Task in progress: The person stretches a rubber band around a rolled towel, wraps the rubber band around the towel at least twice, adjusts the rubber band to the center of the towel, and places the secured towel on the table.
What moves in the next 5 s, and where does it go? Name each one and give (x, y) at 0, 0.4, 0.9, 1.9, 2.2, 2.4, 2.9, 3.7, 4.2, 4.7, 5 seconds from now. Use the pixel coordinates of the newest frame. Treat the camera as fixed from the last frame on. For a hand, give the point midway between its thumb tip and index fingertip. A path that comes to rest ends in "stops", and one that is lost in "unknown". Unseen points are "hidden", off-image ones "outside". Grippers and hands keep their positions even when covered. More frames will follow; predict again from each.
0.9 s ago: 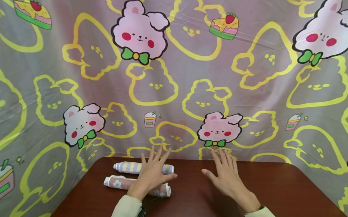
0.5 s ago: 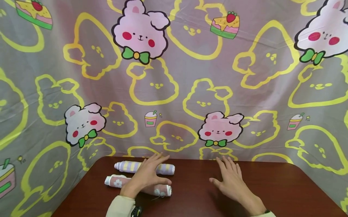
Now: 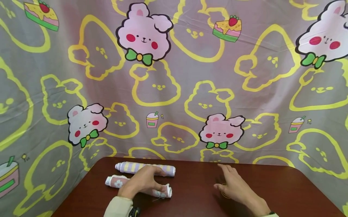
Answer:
rolled pink floral towel: (138, 186) (138, 187) (139, 186) (141, 186) (143, 185) (144, 185) (147, 184) (163, 187) (171, 192) (170, 192) (166, 187)
yellow rubber band: hidden (225, 194) (226, 192) (227, 188) (227, 186) (228, 186) (229, 173) (211, 177) (201, 176) (196, 179) (195, 179)
left hand: (165, 185) (160, 192) (160, 195) (163, 192) (166, 190) (167, 189) (169, 185) (186, 182) (193, 187) (192, 187) (189, 180)
right hand: (216, 176) (220, 187) (221, 195) (229, 184) (228, 180) (228, 176) (228, 169) (211, 170) (203, 174) (199, 179) (198, 181)

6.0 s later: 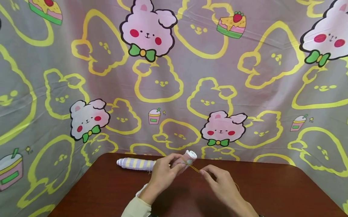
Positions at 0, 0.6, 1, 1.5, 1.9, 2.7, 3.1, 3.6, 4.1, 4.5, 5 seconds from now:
rolled pink floral towel: (167, 175) (169, 177) (167, 177) (167, 174) (168, 172) (171, 175) (170, 179) (170, 178) (170, 176) (174, 178) (175, 178)
yellow rubber band: (194, 168) (194, 176) (189, 181) (191, 179) (195, 170) (205, 170) (204, 170) (201, 171) (198, 171) (194, 170) (195, 174)
left hand: (184, 161) (186, 165) (185, 165) (181, 160) (183, 158) (191, 166) (195, 173) (195, 176) (194, 176) (196, 172) (193, 164)
right hand: (200, 175) (193, 191) (184, 196) (186, 181) (191, 172) (198, 168) (196, 169) (195, 170) (195, 171) (203, 167) (197, 184)

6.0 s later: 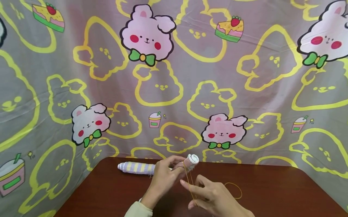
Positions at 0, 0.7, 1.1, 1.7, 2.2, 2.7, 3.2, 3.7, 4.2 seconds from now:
rolled pink floral towel: (169, 181) (171, 179) (174, 180) (179, 184) (176, 182) (172, 184) (174, 184) (177, 182) (179, 181)
yellow rubber band: (189, 180) (193, 178) (197, 174) (205, 173) (205, 172) (203, 174) (195, 177) (192, 172) (193, 168)
left hand: (185, 165) (184, 161) (188, 163) (195, 167) (194, 170) (196, 177) (196, 178) (191, 170) (192, 164)
right hand: (185, 195) (190, 179) (193, 178) (198, 173) (199, 171) (197, 174) (196, 175) (203, 173) (196, 176)

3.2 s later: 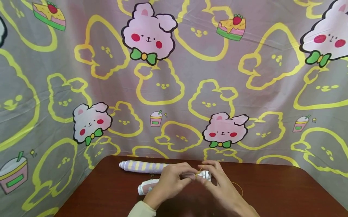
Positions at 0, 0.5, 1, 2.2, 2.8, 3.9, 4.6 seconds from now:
rolled pink floral towel: (175, 183) (178, 180) (180, 180) (183, 185) (191, 187) (194, 185) (196, 186)
yellow rubber band: (196, 176) (193, 170) (194, 167) (197, 165) (198, 165) (195, 163) (195, 165)
left hand: (197, 177) (192, 169) (192, 163) (195, 160) (196, 162) (193, 161) (192, 163)
right hand: (197, 173) (204, 171) (197, 174) (201, 172) (204, 170) (201, 162) (196, 168)

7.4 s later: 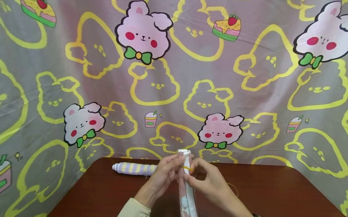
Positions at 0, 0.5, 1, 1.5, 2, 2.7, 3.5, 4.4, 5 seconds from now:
left hand: (188, 158) (185, 157) (185, 157) (181, 161) (179, 158) (181, 160) (181, 162) (185, 162) (183, 160)
right hand: (187, 175) (185, 174) (188, 170) (184, 173) (186, 167) (187, 175) (185, 174) (191, 177) (186, 172)

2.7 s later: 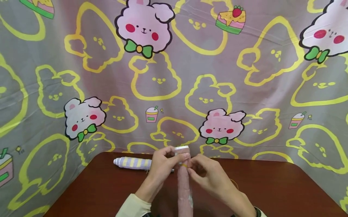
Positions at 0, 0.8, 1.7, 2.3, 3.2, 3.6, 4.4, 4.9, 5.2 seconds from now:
yellow rubber band: (184, 165) (183, 168) (187, 170) (184, 166) (188, 165) (185, 164) (182, 172) (187, 166) (186, 166)

